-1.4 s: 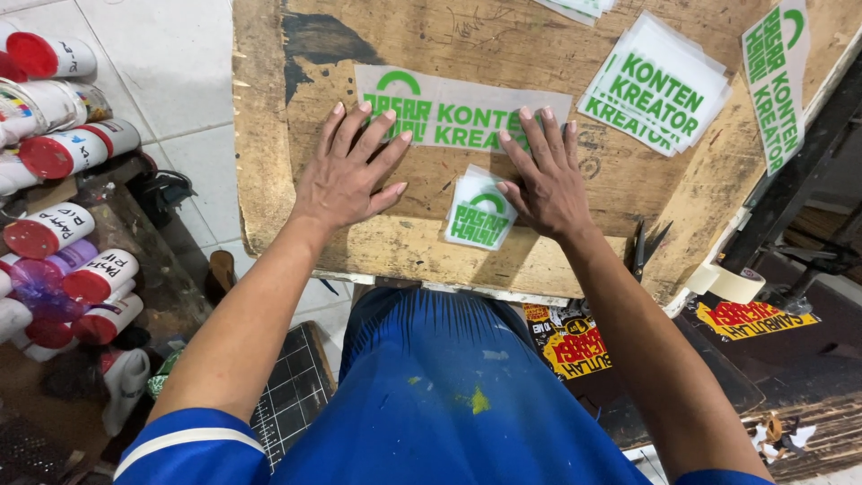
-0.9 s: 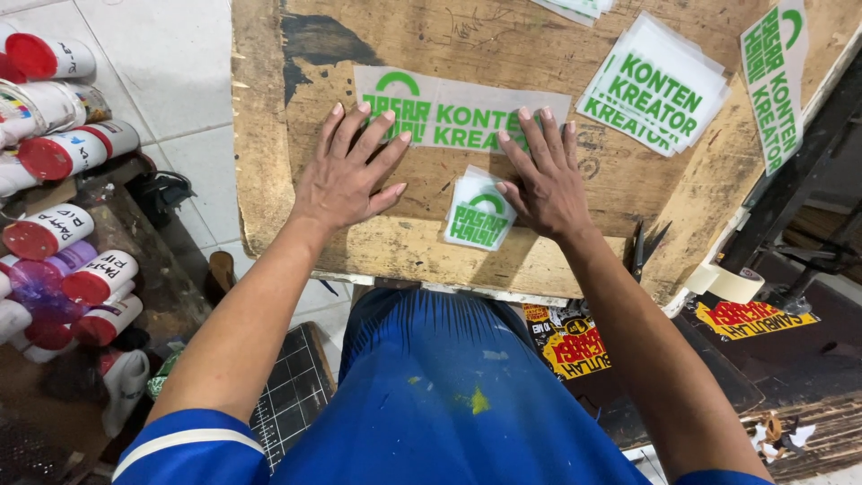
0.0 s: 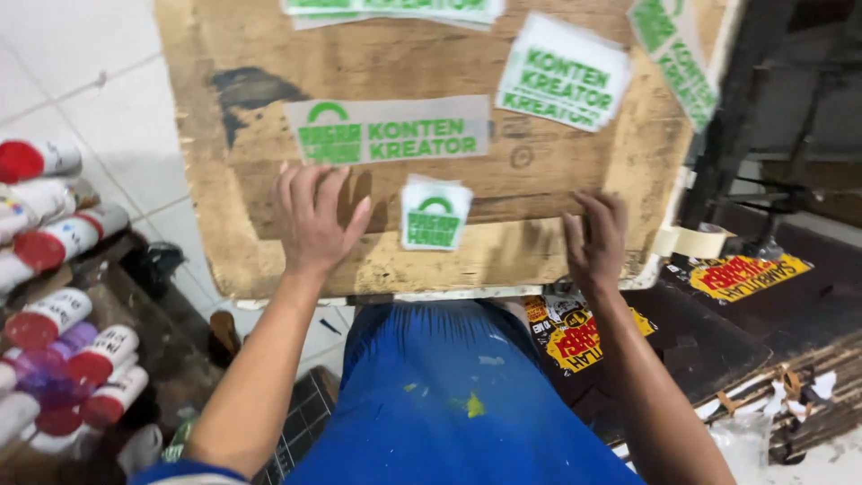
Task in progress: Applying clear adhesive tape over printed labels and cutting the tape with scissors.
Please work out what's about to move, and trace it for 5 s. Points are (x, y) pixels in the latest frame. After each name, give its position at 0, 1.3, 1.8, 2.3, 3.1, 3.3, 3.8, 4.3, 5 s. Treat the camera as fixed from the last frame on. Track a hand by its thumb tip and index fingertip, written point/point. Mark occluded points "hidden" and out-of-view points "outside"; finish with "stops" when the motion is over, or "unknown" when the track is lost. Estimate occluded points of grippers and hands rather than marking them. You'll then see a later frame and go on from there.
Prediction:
black scissors: hidden (667, 329) (680, 310) (680, 293) (682, 291) (678, 290) (651, 293) (602, 241) (556, 238)
small strip of cream tape: hidden hidden hidden hidden hidden hidden (658, 256) (569, 259) (431, 211)
left hand: (370, 200)/(347, 169) (663, 250)/(654, 239) (669, 249)/(660, 246) (672, 254)/(662, 247) (670, 251)/(661, 248) (667, 250)/(657, 247) (660, 257)/(651, 253) (551, 264)/(563, 255) (396, 226)/(400, 200)
right hand: (566, 215)/(575, 196) (667, 361)/(668, 362) (684, 325)/(663, 341) (686, 305)/(663, 320) (692, 303)/(676, 324) (687, 303)/(674, 323) (653, 309)/(647, 317) (603, 277)/(620, 263) (442, 208)/(442, 203)

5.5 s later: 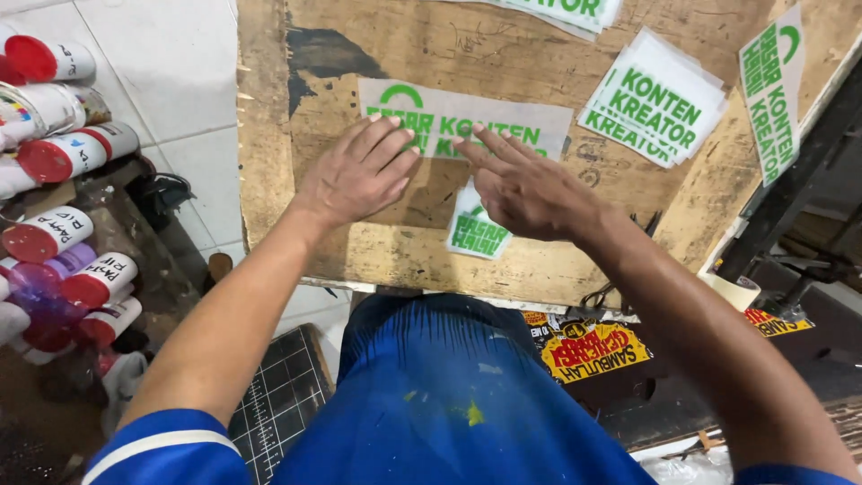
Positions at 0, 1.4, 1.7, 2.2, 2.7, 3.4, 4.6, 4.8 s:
right hand: (489, 194)/(493, 186) (483, 180)/(491, 174) (475, 163)/(476, 154) (476, 161)/(479, 153) (475, 160)/(478, 150) (451, 102)/(456, 113) (438, 110)/(449, 114) (433, 114)/(447, 111)

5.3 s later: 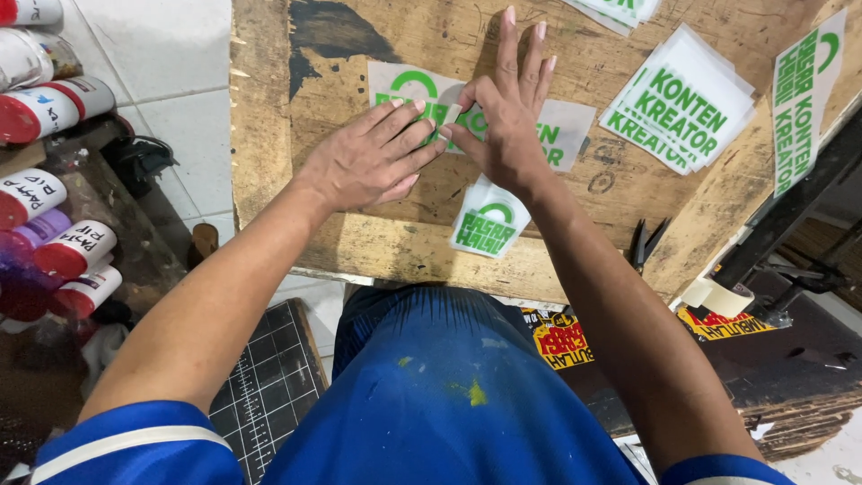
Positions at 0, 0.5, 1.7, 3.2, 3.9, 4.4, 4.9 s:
long green Pasar Halal Konten Kreator label: (480, 116) (480, 116) (480, 116) (476, 117) outside outside outside
small strip of cream tape: (450, 119) (451, 117) outside stops
left hand: (417, 179)/(443, 139) (416, 180)/(441, 140) (417, 181)/(441, 140) (415, 170)/(431, 130) (366, 119)/(310, 66) (372, 111)/(325, 65) (314, 126)/(291, 102)
right hand: (444, 118)/(466, 111) (445, 120)/(469, 99) (476, 75)/(482, 78) (500, 154)/(533, 95) outside outside (725, 177)/(754, 161)

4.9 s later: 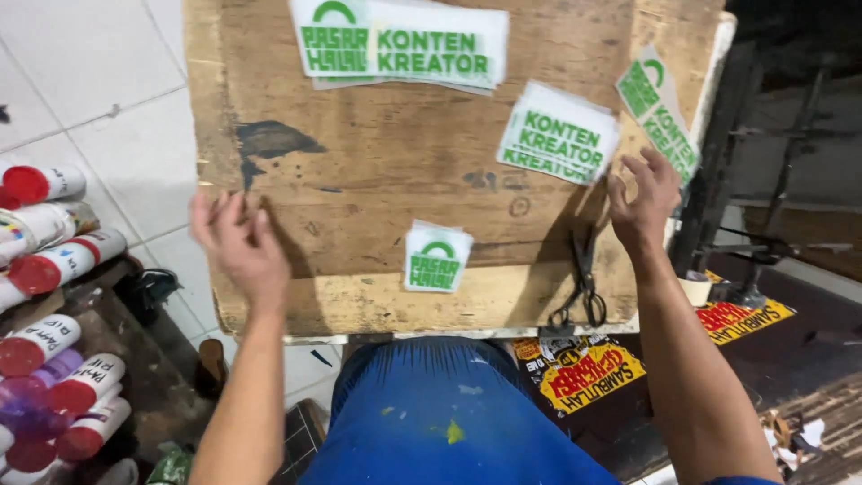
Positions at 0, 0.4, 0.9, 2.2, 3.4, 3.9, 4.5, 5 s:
small green Pasar Halal logo label: (436, 260) (436, 260) (437, 261) (389, 213) (368, 187) stops
green Konten Kreator text label: (562, 131) (562, 131) (562, 133) (501, 187) (448, 180) stops
left hand: (262, 206)/(240, 191) (371, 249)/(366, 241) (439, 263)/(436, 240) (378, 224)/(374, 211) (381, 254)/(379, 212) stops
right hand: (613, 177)/(626, 159) (585, 145)/(600, 125) (581, 145)/(597, 129) (536, 195)/(539, 184) (447, 242)/(448, 201) stops

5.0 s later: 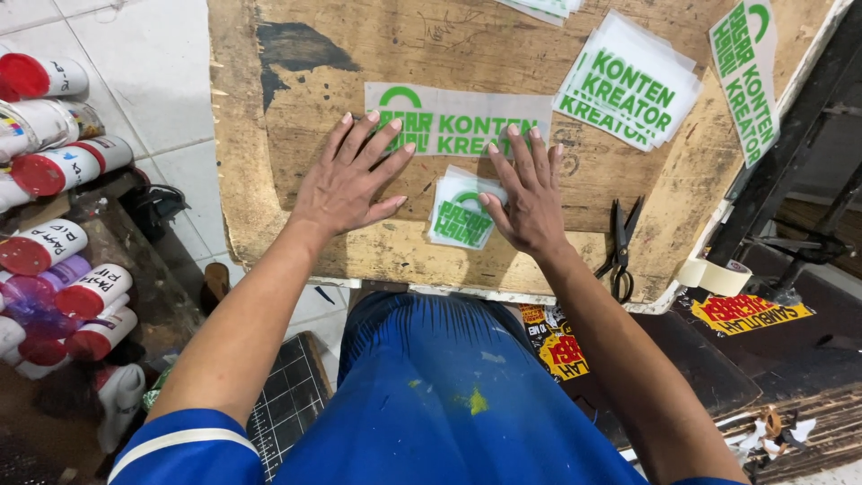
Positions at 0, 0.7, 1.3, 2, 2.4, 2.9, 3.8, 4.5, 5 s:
black scissors: (620, 253) (620, 253) (620, 253) (620, 253) (620, 253) (620, 253) (620, 253) (636, 255) (673, 354)
left hand: (406, 198)/(415, 147) (406, 197)/(413, 147) (406, 197)/(414, 148) (404, 198)/(415, 148) (403, 200)/(413, 152) (401, 203)/(412, 154) (422, 167)/(411, 141) (679, 303)/(685, 288) (728, 297)/(712, 293)
right hand: (479, 194)/(489, 146) (478, 193)/(488, 147) (476, 193)/(488, 145) (477, 192)/(488, 144) (478, 193)/(487, 147) (480, 194)/(487, 149) (551, 212)/(566, 179) (600, 295)/(622, 280) (645, 381)/(655, 365)

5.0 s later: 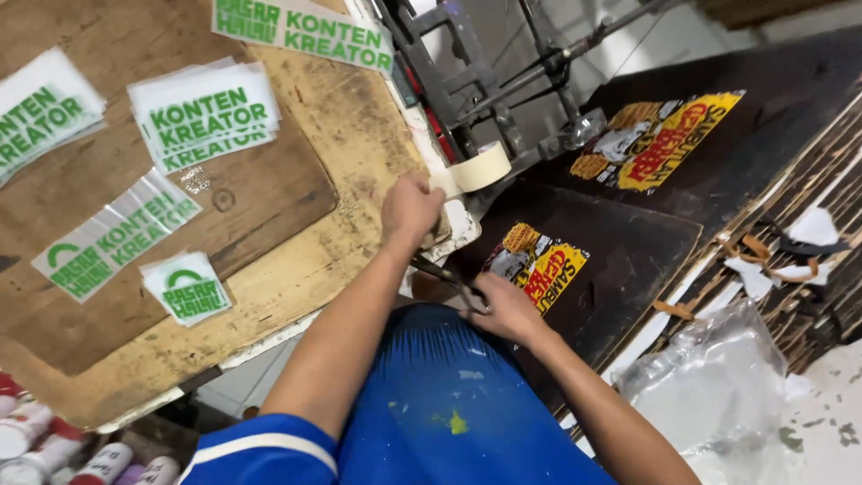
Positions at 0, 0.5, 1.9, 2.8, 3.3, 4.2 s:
black scissors: (451, 279) (482, 277) (441, 260) (428, 245) (427, 246) (383, 231)
left hand: (443, 194)/(437, 199) (425, 199)/(423, 199) (403, 208)/(401, 210) (402, 211)/(400, 210) (402, 212)/(400, 210) (297, 274)/(302, 263)
right hand: (462, 319)/(475, 294) (485, 322)/(501, 308) (440, 276)/(449, 295) (431, 265)/(438, 283) (428, 267)/(442, 286) (390, 275)/(409, 251)

